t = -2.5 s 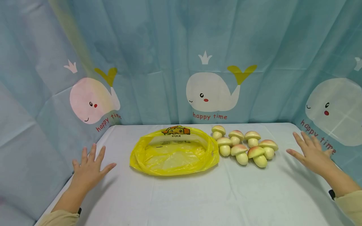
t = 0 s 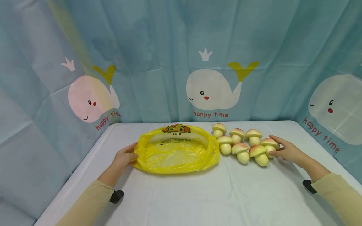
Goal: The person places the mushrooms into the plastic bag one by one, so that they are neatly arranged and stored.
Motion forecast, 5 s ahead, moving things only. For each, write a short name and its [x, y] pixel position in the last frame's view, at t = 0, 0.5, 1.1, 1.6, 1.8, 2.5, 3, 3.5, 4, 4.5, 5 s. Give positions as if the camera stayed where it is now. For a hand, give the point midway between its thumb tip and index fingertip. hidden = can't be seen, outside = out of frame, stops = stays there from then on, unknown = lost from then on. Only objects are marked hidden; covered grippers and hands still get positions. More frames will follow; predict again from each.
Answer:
cream mushroom with pink cap: [270, 146] [271, 147] [279, 145] [276, 140] [271, 139] [253, 134] [239, 131] [229, 132] [219, 132] [211, 132] [203, 133]
right hand: [268, 144] [269, 145] [278, 141] [275, 136] [270, 134] [252, 129] [238, 126] [228, 127] [217, 128] [209, 129] [200, 130]

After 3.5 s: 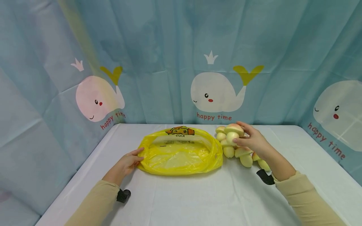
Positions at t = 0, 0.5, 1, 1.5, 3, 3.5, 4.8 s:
cream mushroom with pink cap: [233, 134] [223, 134] [215, 134] [206, 135] [177, 144] [164, 147] [160, 143]
right hand: [232, 130] [221, 130] [212, 131] [203, 132] [173, 141] [160, 144] [160, 142]

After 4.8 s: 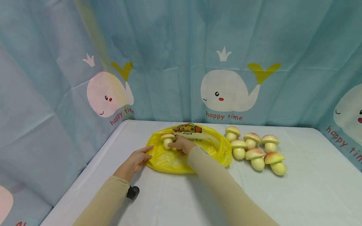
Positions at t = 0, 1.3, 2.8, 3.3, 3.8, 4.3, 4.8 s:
right hand: [168, 141] [172, 145] [197, 144] [208, 145] [216, 145] [225, 144] [234, 144]

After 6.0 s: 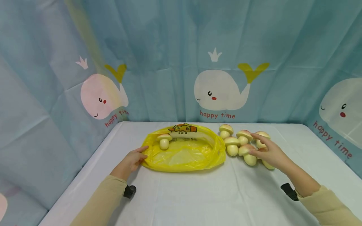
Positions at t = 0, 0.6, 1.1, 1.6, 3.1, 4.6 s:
cream mushroom with pink cap: [268, 163] [268, 163] [267, 158] [268, 156] [244, 141] [214, 138]
right hand: [248, 143] [257, 147] [260, 152] [262, 150] [239, 136] [210, 133]

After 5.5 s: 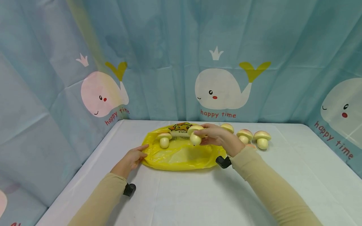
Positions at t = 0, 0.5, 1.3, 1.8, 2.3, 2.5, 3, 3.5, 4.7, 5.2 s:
cream mushroom with pink cap: [196, 135] [190, 138] [180, 139] stops
right hand: [192, 131] [186, 133] [179, 135] [177, 140] [177, 140] [178, 141] [177, 141] [178, 142] [185, 138] [195, 135]

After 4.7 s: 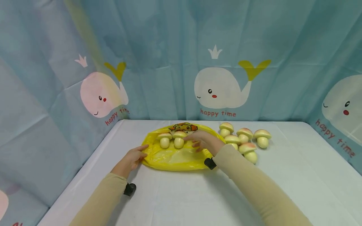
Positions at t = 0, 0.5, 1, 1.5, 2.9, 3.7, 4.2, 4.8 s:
right hand: [184, 137] [194, 135] [209, 135] [223, 131] [245, 142] [244, 147] [244, 148] [249, 149]

